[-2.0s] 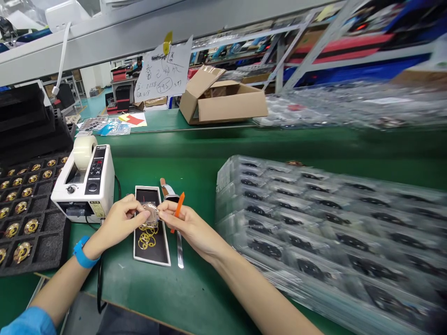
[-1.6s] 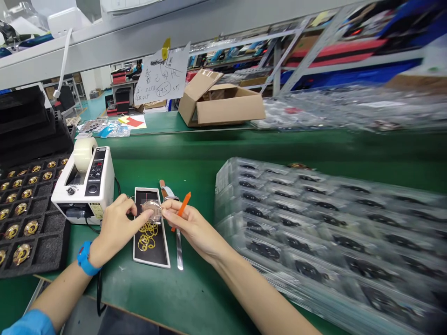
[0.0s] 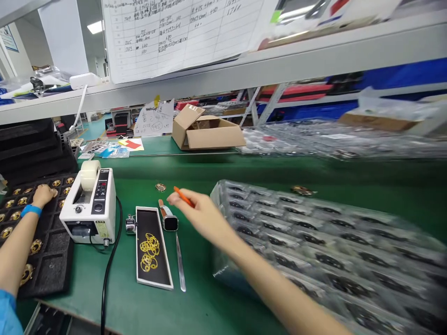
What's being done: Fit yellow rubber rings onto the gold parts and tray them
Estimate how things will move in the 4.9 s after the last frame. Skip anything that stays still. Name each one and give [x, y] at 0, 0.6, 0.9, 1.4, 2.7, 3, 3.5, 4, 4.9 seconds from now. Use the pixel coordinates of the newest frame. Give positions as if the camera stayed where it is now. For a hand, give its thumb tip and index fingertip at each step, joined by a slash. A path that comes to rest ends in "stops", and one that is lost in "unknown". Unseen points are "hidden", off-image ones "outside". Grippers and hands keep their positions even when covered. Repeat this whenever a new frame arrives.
orange plastic stick: [186, 199] [208, 240] [190, 241] [181, 262] [178, 283] [191, 261] [202, 261] [170, 243] [164, 238]
round gold part: [53, 193] [147, 227] [146, 222] [145, 222] [145, 225] [144, 230] [142, 232] [153, 236] [137, 220]
left hand: [56, 188]/[52, 192] [151, 221]/[148, 218] [147, 224]/[145, 211] [146, 224]/[145, 212] [151, 229]/[146, 215] [153, 230]/[149, 221] [152, 231]/[147, 227] [157, 249]/[160, 225] [149, 228]/[141, 213]
right hand: [169, 196]/[169, 207] [189, 221]/[173, 232] [165, 230]/[163, 238] [160, 247]/[150, 246] [156, 256]/[149, 255] [167, 242]/[163, 244] [181, 242]/[168, 244] [160, 233]/[157, 235] [165, 246]/[154, 241]

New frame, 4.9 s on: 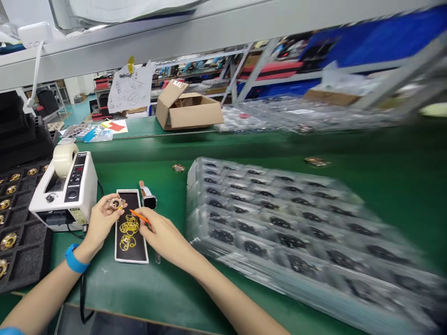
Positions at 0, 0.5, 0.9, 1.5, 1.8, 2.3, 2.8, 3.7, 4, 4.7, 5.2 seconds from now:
orange plastic stick: [142, 218] [257, 178] [242, 179] [221, 182] [155, 205] [154, 208] [149, 212] [145, 231] [152, 226] [149, 231] [155, 229]
round gold part: [115, 204] [115, 204] [118, 206] [125, 209] [128, 211] [131, 214] [130, 215] [126, 210] [128, 216] [130, 217] [130, 221]
left hand: [127, 210]/[119, 196] [122, 207]/[117, 194] [122, 208]/[120, 195] [130, 216]/[130, 198] [132, 217]/[133, 200] [135, 221]/[137, 203] [138, 221]/[136, 207] [128, 212]/[127, 214] [135, 216]/[130, 213] [134, 221]/[135, 212] [136, 219]/[128, 217]
right hand: [142, 225]/[132, 222] [252, 182]/[255, 187] unknown

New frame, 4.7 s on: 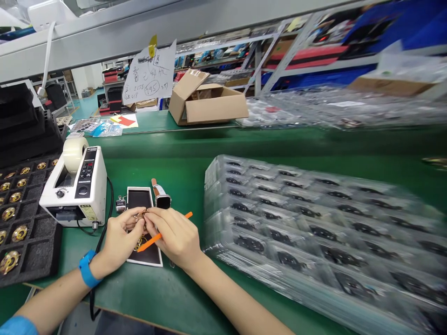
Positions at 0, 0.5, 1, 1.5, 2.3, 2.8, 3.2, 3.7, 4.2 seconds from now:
orange plastic stick: [164, 233] [171, 232] [163, 237] [163, 235] [160, 237] [152, 239] [186, 230] [175, 231] [177, 224]
round gold part: [142, 217] [142, 220] [139, 221] [137, 215] [134, 210] [133, 211] [137, 213] [147, 218] [145, 213]
left hand: [147, 221]/[147, 212] [149, 219]/[140, 216] [149, 223]/[140, 221] [148, 218]/[142, 217] [140, 210]/[138, 219] [139, 210]/[135, 221] [143, 212]/[138, 220] [140, 219]/[150, 217] [87, 228]/[96, 224]
right hand: [149, 217]/[143, 217] [152, 213]/[152, 212] [146, 221]/[152, 237] [146, 221]/[154, 235] [148, 228]/[137, 226] [146, 230]/[128, 224] [175, 216]/[156, 217] [150, 206]/[155, 225] [147, 216]/[149, 223]

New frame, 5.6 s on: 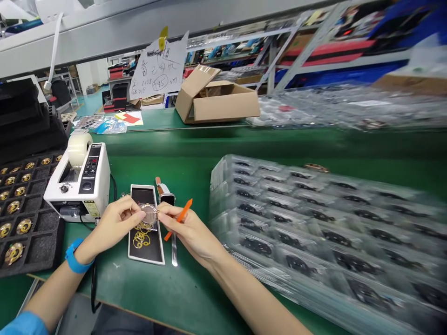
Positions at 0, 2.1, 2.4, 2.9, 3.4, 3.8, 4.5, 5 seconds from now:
orange plastic stick: [179, 220] [164, 168] [173, 158] [193, 187] [191, 217] [209, 227] [161, 226] [166, 219]
round gold part: [149, 215] [150, 182] [152, 162] [194, 160] stops
round gold part: [24, 226] hidden [22, 228] [109, 222] [137, 205] [138, 208] [143, 213] [146, 217]
left hand: [145, 212]/[138, 224] [35, 213]/[38, 214] [32, 225]/[29, 228] [108, 211]/[106, 208] [141, 204]/[138, 196] [146, 207]/[144, 198] [152, 221]/[152, 202] [150, 227]/[157, 205]
right hand: [156, 214]/[156, 224] [150, 177]/[161, 184] [155, 159]/[156, 162] [191, 163]/[171, 186] [172, 209]/[164, 212] [186, 214]/[172, 213] [154, 217]/[148, 220] [155, 216]/[152, 221]

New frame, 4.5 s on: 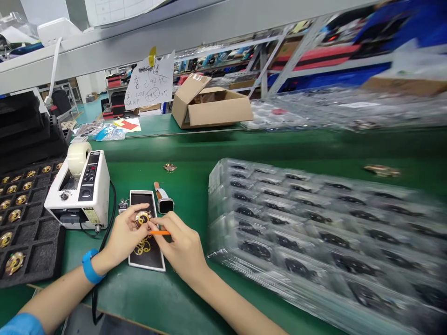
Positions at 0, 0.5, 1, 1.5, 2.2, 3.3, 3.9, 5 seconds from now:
orange plastic stick: [161, 233] [165, 225] [162, 225] [211, 203] hidden [168, 211] [161, 211] [165, 230]
round gold part: [142, 220] [146, 223] [128, 204] [129, 205] [137, 211] [145, 215] [143, 214] [141, 219]
left hand: [151, 227]/[151, 208] [149, 234]/[156, 211] [136, 212]/[133, 195] [138, 210]/[131, 195] [139, 219]/[142, 201] [152, 222]/[149, 206] [147, 214]/[143, 208] [151, 221]/[146, 212]
right hand: [153, 223]/[148, 226] [154, 222]/[151, 227] [150, 227]/[162, 238] [212, 206]/[197, 198] unknown

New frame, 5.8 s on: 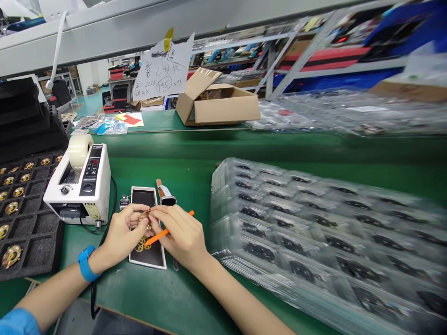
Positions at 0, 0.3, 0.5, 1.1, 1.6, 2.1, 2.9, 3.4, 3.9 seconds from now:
orange plastic stick: [169, 229] [167, 228] [167, 228] [167, 227] [167, 226] [179, 221] [172, 223] [175, 218] [176, 214]
round gold part: [143, 218] [144, 216] [143, 217] [143, 218] [143, 218] [141, 219] [146, 213] [155, 199] [148, 211]
left hand: [152, 221]/[151, 211] [148, 220]/[149, 211] [150, 221]/[149, 212] [148, 219]/[149, 213] [150, 219]/[150, 213] [148, 215]/[142, 213] [140, 212]/[149, 209] [74, 219]/[81, 221] [108, 205]/[105, 219]
right hand: [154, 216]/[147, 216] [152, 215]/[146, 215] [153, 216]/[148, 215] [153, 216]/[148, 215] [153, 216]/[148, 216] [160, 209]/[158, 212] [152, 206]/[154, 224] [159, 210]/[159, 216] [156, 211]/[159, 218]

